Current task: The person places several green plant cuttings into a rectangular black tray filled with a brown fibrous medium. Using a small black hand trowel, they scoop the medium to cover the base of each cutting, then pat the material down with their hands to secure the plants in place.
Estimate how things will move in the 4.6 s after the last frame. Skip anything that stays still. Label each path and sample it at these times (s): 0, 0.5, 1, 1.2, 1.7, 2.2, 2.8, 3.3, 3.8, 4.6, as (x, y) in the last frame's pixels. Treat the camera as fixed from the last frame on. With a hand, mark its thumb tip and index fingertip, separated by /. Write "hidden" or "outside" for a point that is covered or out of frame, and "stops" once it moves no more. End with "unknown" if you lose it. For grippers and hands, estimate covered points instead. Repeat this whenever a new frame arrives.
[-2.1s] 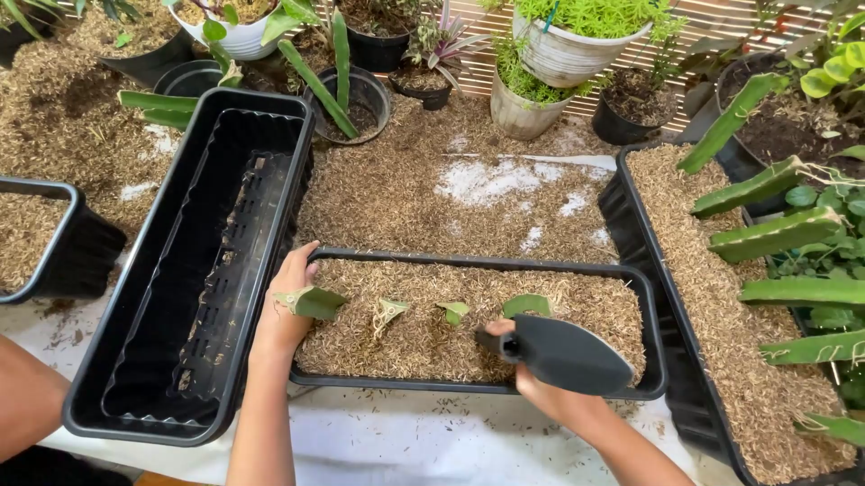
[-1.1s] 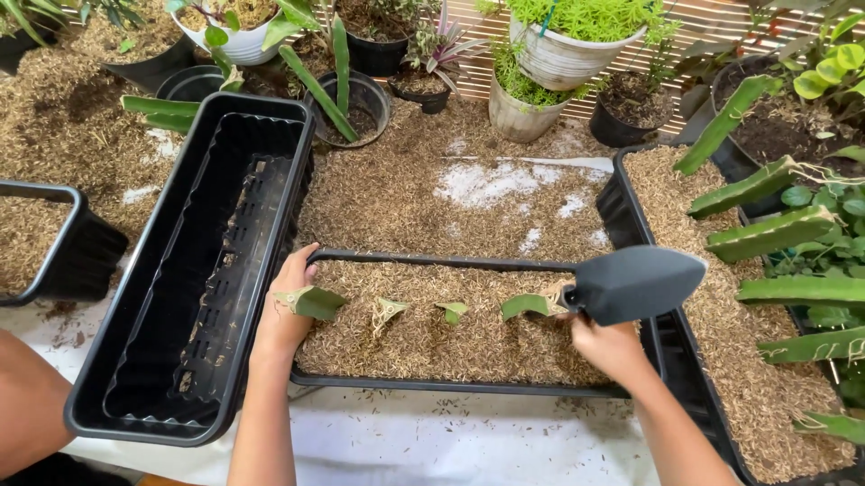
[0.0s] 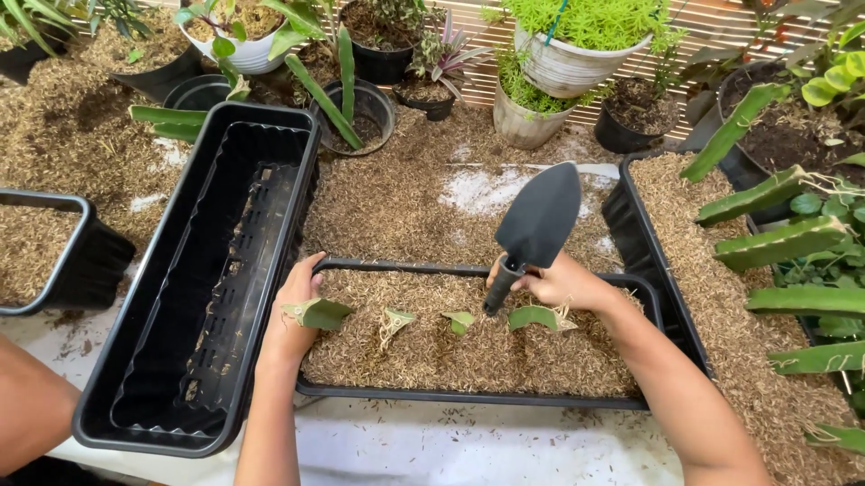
small black hand trowel: (534, 234) (533, 234) (573, 234) (587, 244) (658, 284) (693, 275) (542, 229) (523, 235) stops
left hand: (316, 272)/(324, 251) (316, 273)/(324, 252) (315, 273)/(323, 254) (316, 274)/(324, 254) (314, 274)/(322, 256) (316, 275)/(322, 256) (314, 283)/(314, 261) (363, 381)/(306, 347) (568, 444)/(560, 374) (546, 427)/(510, 351)
right hand: (510, 282)/(488, 272) (503, 275)/(476, 265) (541, 266)/(508, 255) (556, 276)/(528, 266) (601, 311)/(582, 302) (610, 310)/(604, 295) (567, 253)/(576, 248) (561, 339)/(554, 360) (619, 347)/(578, 300) (549, 355)/(524, 321)

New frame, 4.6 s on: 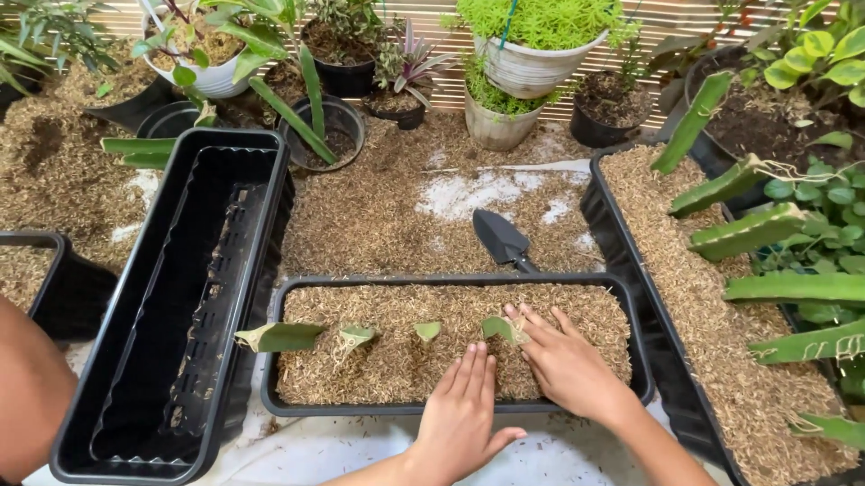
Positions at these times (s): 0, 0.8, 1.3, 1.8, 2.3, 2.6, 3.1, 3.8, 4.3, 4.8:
left hand: (529, 433)/(490, 358) (532, 438)/(492, 356) (516, 407)/(488, 347) (520, 412)/(485, 346) (518, 412)/(483, 348) (516, 408)/(490, 349) (510, 377)/(476, 334) (507, 379)/(476, 338) (519, 380)/(488, 333) (528, 408)/(493, 355)
right hand: (529, 359)/(502, 326) (536, 350)/(490, 313) (535, 279)/(517, 257) (446, 274)/(432, 271) (475, 280)/(457, 276) (497, 264)/(474, 254) (492, 310)/(456, 299) (548, 328)/(497, 313) (504, 363)/(500, 330) (506, 371)/(497, 336)

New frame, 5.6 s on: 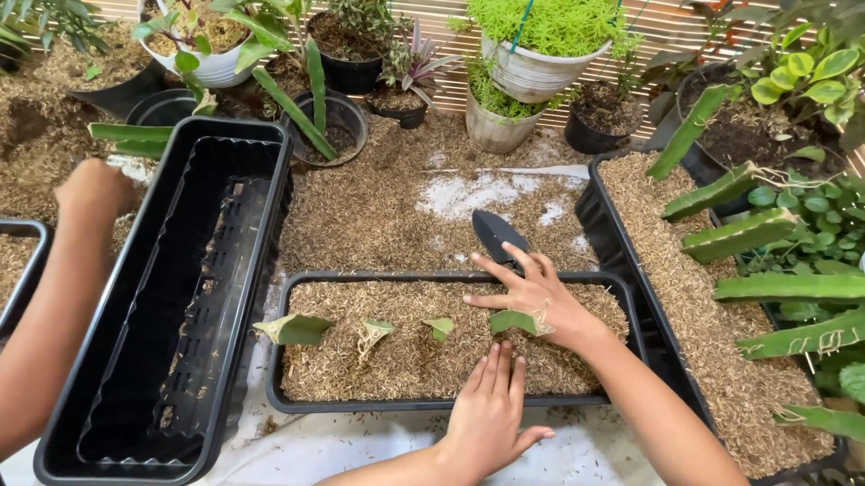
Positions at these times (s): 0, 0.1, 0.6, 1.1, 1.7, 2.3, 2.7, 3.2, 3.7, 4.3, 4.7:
left hand: (556, 433)/(520, 356) (555, 429)/(518, 355) (550, 425)/(513, 355) (567, 422)/(539, 352) (566, 419)/(540, 342) (561, 419)/(547, 343) (556, 419)/(532, 353) (562, 420)/(531, 357) (563, 419)/(518, 355) stops
right hand: (535, 302)/(464, 299) (535, 299)/(465, 297) (547, 308)/(497, 293) (595, 343)/(565, 318) (547, 350)/(541, 331) (549, 346)/(549, 337) (546, 343)/(540, 327) (545, 349)/(540, 327) (548, 342)/(556, 336) (551, 344)/(554, 336) (549, 341)/(565, 338)

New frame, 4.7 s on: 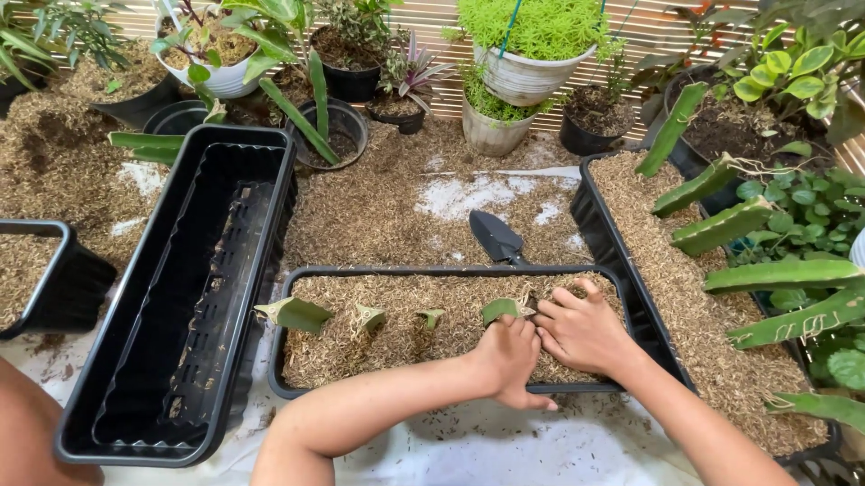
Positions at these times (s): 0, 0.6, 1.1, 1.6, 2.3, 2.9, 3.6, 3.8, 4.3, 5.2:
long green cactus cutting: (299, 120) (299, 120) (299, 120) (299, 120) (299, 120) (299, 120) (299, 120) (300, 119) (316, 112) (456, 201)
left hand: (553, 411)/(513, 344) (556, 409)/(512, 346) (555, 409)/(514, 346) (555, 409)/(512, 346) (555, 410)/(533, 334) (199, 311)/(240, 316) (280, 102)/(263, 66) (283, 98)/(264, 75) (317, 102)/(311, 77) (410, 189)/(396, 174)
right hand: (539, 331)/(556, 329) (542, 336)/(547, 327) (546, 337)/(535, 316) (543, 336)/(553, 329) (540, 336)/(543, 326) (538, 334)/(539, 327) (535, 343)/(536, 331) (535, 338)/(537, 329) (540, 335)/(536, 331) (534, 336)/(543, 331)

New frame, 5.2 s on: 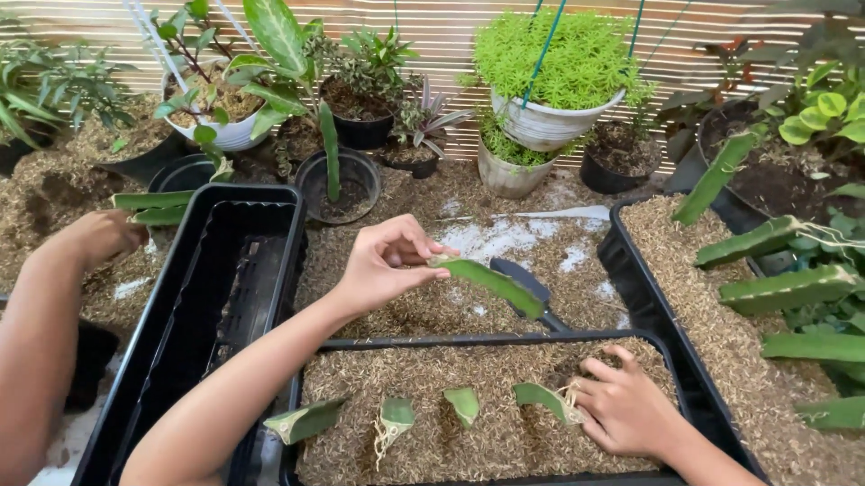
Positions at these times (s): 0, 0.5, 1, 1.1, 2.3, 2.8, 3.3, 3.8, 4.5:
long green cactus cutting: (492, 282) (528, 352) (537, 353) (538, 356) (578, 364) (574, 370) (586, 369) (602, 383) (614, 399)
left hand: (443, 275)/(427, 261) (497, 335)/(488, 319) (509, 341)/(503, 326) (514, 345)/(507, 332) (303, 308)/(298, 281) (210, 407)/(223, 373) outside/(584, 464) (605, 398)/(601, 363) (594, 384)/(619, 397)
right hand: (578, 417)/(586, 408) (576, 410)/(590, 413) (575, 411)/(577, 403) (574, 409)/(576, 403) (562, 378)/(558, 364) (561, 382)/(561, 377) (567, 385)/(566, 378) (593, 391)/(591, 400) (558, 330)/(591, 318)

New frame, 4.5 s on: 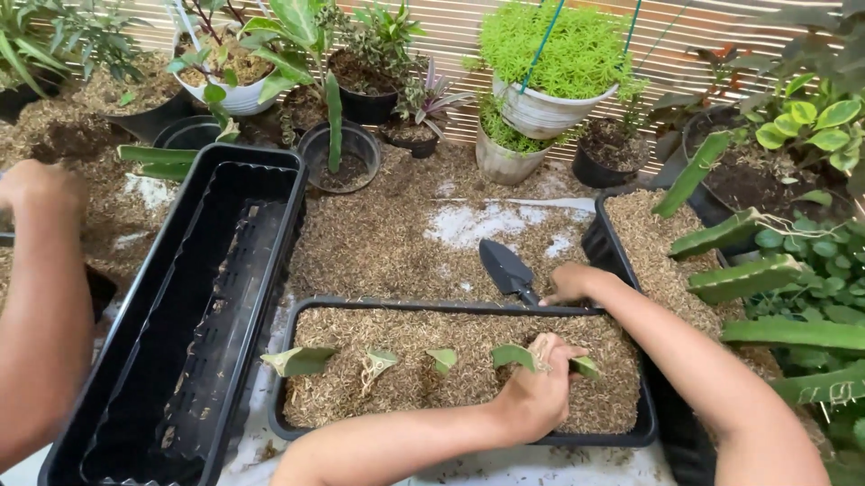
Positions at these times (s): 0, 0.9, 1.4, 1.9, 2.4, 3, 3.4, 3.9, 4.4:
small black hand trowel: (511, 273) (577, 255) (565, 297) (511, 299) (446, 248) (551, 280) (570, 319) (559, 327) (542, 321)
left hand: (565, 348)/(586, 362) (566, 347)/(583, 366) (573, 350)/(588, 364) (571, 352)/(586, 363) (568, 360)/(575, 365) (579, 365)/(582, 341) stops
right hand: (539, 309)/(570, 299) (612, 256)/(607, 269) (599, 290)/(588, 295) (531, 301)/(534, 311) (486, 256)/(474, 256) (587, 295)/(575, 280) (651, 343)/(620, 314) (645, 356)/(612, 328) (601, 348)/(586, 312)

